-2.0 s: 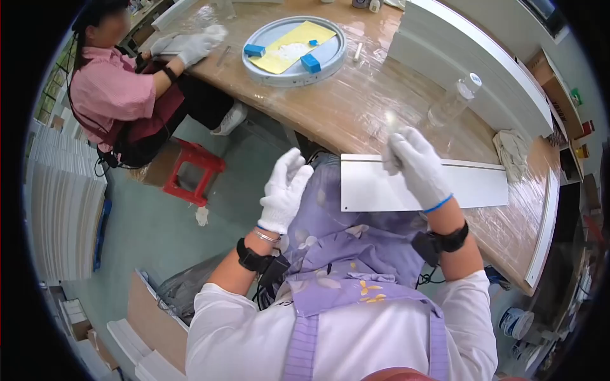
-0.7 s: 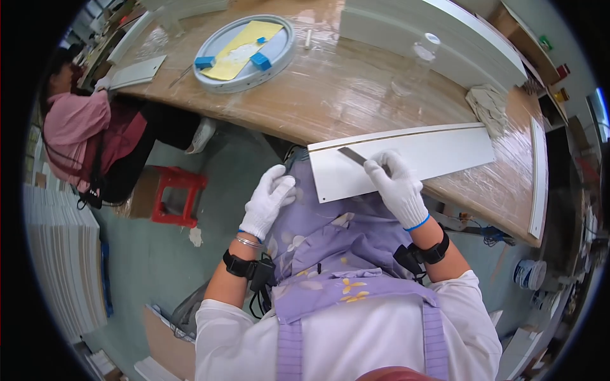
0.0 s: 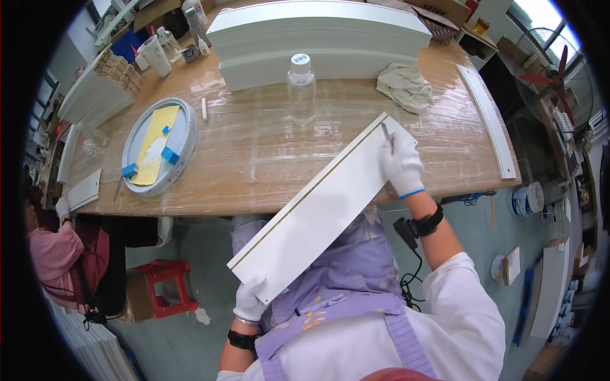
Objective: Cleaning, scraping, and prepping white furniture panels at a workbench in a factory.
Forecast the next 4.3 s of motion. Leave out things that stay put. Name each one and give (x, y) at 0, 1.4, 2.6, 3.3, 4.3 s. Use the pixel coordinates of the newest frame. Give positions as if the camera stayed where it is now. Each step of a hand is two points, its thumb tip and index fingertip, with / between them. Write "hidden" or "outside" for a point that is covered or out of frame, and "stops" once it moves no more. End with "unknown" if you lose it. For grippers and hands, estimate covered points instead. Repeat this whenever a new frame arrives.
long white grooved panel: (324, 203) (319, 207) (314, 208) (307, 211) (301, 214)
thin metal scraper blade: (386, 133) (382, 121) (320, 162) (355, 140) (296, 183)
left hand: (260, 276)/(265, 259) (258, 286)/(261, 268) (259, 269)/(261, 252) (261, 262)/(262, 247) (261, 265)/(265, 244)
right hand: (387, 144)/(391, 140) (385, 131)/(384, 121) (330, 175)/(324, 160) (358, 156)/(357, 137) (302, 198)/(294, 178)

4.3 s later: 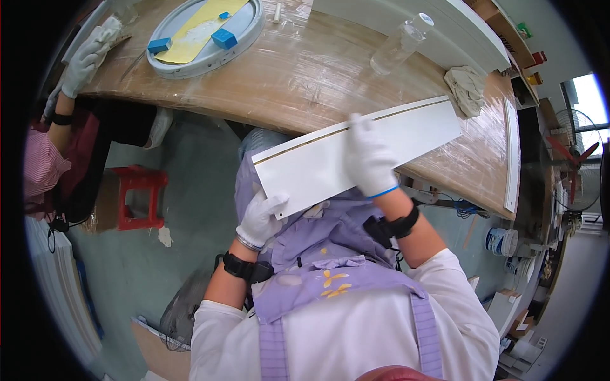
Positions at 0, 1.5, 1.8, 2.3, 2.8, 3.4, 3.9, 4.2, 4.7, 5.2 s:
long white grooved panel: (362, 152) (353, 151) (354, 152) (339, 140) (341, 138) (338, 138) (337, 139) (341, 139) stops
thin metal scraper blade: (353, 122) (264, 157) (247, 176) (263, 161) (263, 189) (333, 115) (308, 117) (255, 190) (409, 105) (352, 115)
left hand: (283, 195)/(290, 174) (287, 210)/(298, 170) (287, 208)/(296, 174) (267, 179)/(264, 149) (208, 206)/(191, 190) (272, 209)/(273, 180) stops
right hand: (352, 139)/(352, 117) (273, 172)/(267, 153) (271, 185)/(258, 170) (273, 167)/(266, 171) (275, 198)/(268, 203) (343, 135)/(336, 109) (315, 138)/(308, 116) (279, 202)/(261, 194) (411, 114)/(413, 108) (264, 168)/(255, 151)

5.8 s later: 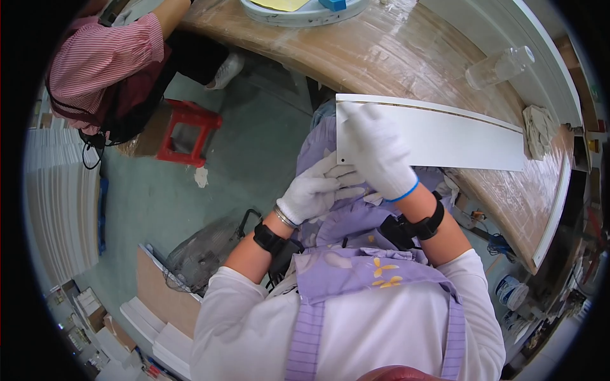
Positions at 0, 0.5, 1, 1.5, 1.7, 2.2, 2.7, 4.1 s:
long white grooved panel: (435, 135) (433, 136) (434, 138) (455, 139) (453, 139) (431, 154) (436, 152) (428, 152)
thin metal scraper blade: (345, 109) (419, 112) (365, 142) (393, 126) (401, 124) (514, 164) (515, 158) (507, 120)
left hand: (336, 182)/(350, 151) (336, 184)/(350, 151) (335, 184)/(351, 151) (310, 136)/(344, 140) (340, 126)/(348, 120) (282, 178)/(297, 171) (277, 177)/(297, 171) (278, 181)/(293, 176)
right hand: (354, 130)/(349, 111) (421, 134)/(421, 111) (367, 170)/(367, 142) (399, 147)/(399, 136) (406, 149)/(407, 134) (514, 174)/(515, 167) (513, 171)/(516, 166) (506, 130)/(507, 122)

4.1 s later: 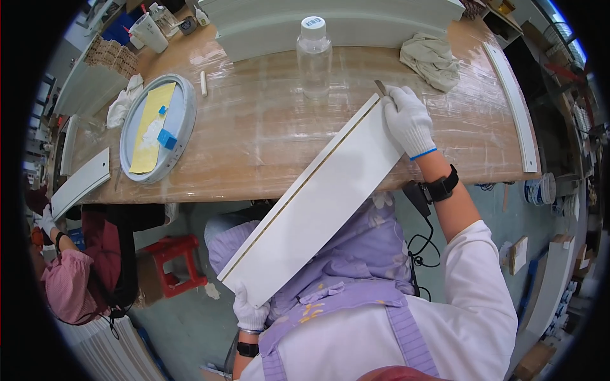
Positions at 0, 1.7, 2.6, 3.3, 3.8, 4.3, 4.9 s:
long white grooved panel: (315, 198) (319, 196) (319, 187) (320, 187) (318, 186) (320, 186) (316, 192)
thin metal scraper blade: (382, 90) (431, 133) (402, 127) (432, 110) (418, 117) (429, 112) (380, 99)
left hand: (236, 285)/(247, 273) (240, 267)/(220, 250) (219, 269)/(232, 248) (231, 271)/(238, 253) (231, 272)/(237, 256) (231, 271)/(238, 253) (236, 276)/(242, 256)
right hand: (387, 100)/(385, 90) (433, 139)/(428, 139) (403, 148)/(403, 139) (436, 120)/(438, 116) (429, 123)/(430, 120) (428, 117)/(429, 114) (395, 102)/(394, 94)

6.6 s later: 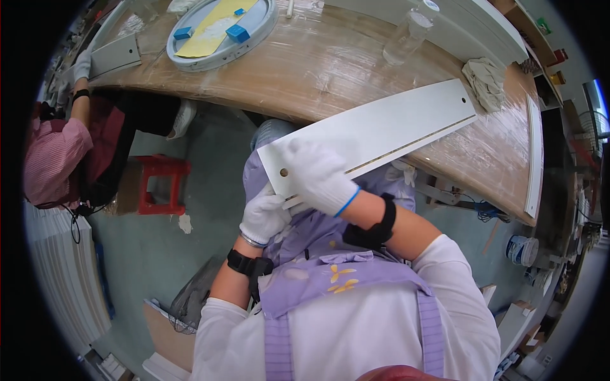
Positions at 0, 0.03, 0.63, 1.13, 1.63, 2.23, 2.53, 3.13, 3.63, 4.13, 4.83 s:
thin metal scraper blade: hidden hidden (379, 119) (406, 106) (359, 106) (250, 192) (304, 161) (293, 159) (303, 163) (295, 169) (269, 195)
left hand: (280, 196)/(293, 167) (279, 196)/(292, 167) (278, 196)/(293, 165) (254, 173)/(292, 160) (233, 172)/(293, 160) (233, 173)/(287, 156) (234, 172)/(295, 157) (229, 172)/(292, 154) (241, 171)/(297, 156) (243, 169)/(296, 155) (247, 171)/(300, 161)
right hand: (314, 157)/(308, 137) (295, 167)/(286, 146) (382, 138)/(381, 115) (404, 117)/(410, 105) (366, 125)/(365, 110) (281, 204)/(273, 193) (316, 177)/(313, 166) (310, 175)/(306, 164) (317, 177)/(313, 164) (312, 179)/(302, 166) (290, 202)/(285, 196)

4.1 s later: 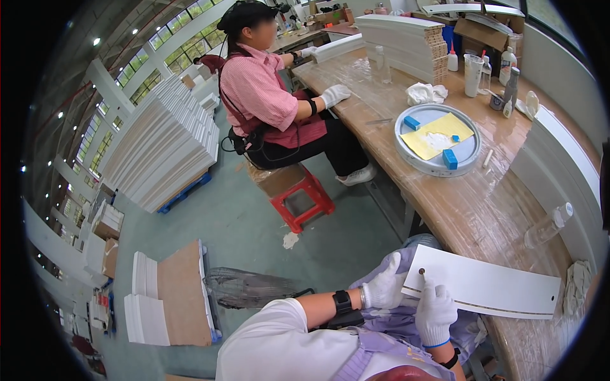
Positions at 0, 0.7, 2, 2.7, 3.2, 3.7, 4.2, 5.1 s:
long white grooved panel: (486, 286) (488, 287) (489, 289) (488, 286) (486, 291) (483, 274) (479, 278) (481, 279)
thin metal scraper blade: (424, 278) (395, 281) hidden hidden hidden (519, 266) (416, 267) (417, 262)
left hand: (394, 252)/(429, 270) (395, 255)/(428, 276) (398, 257)/(429, 278) (399, 255)/(431, 274) (400, 260)/(433, 280) (386, 241)/(429, 256) (385, 246)/(429, 262) (388, 245)/(431, 263)
right hand: (428, 293)/(430, 279) (402, 296)/(403, 290) (398, 299)/(401, 289) (396, 296)/(400, 287) (398, 302)/(401, 293) (515, 275)/(520, 271) (416, 283)/(418, 276) (414, 284)/(418, 279)

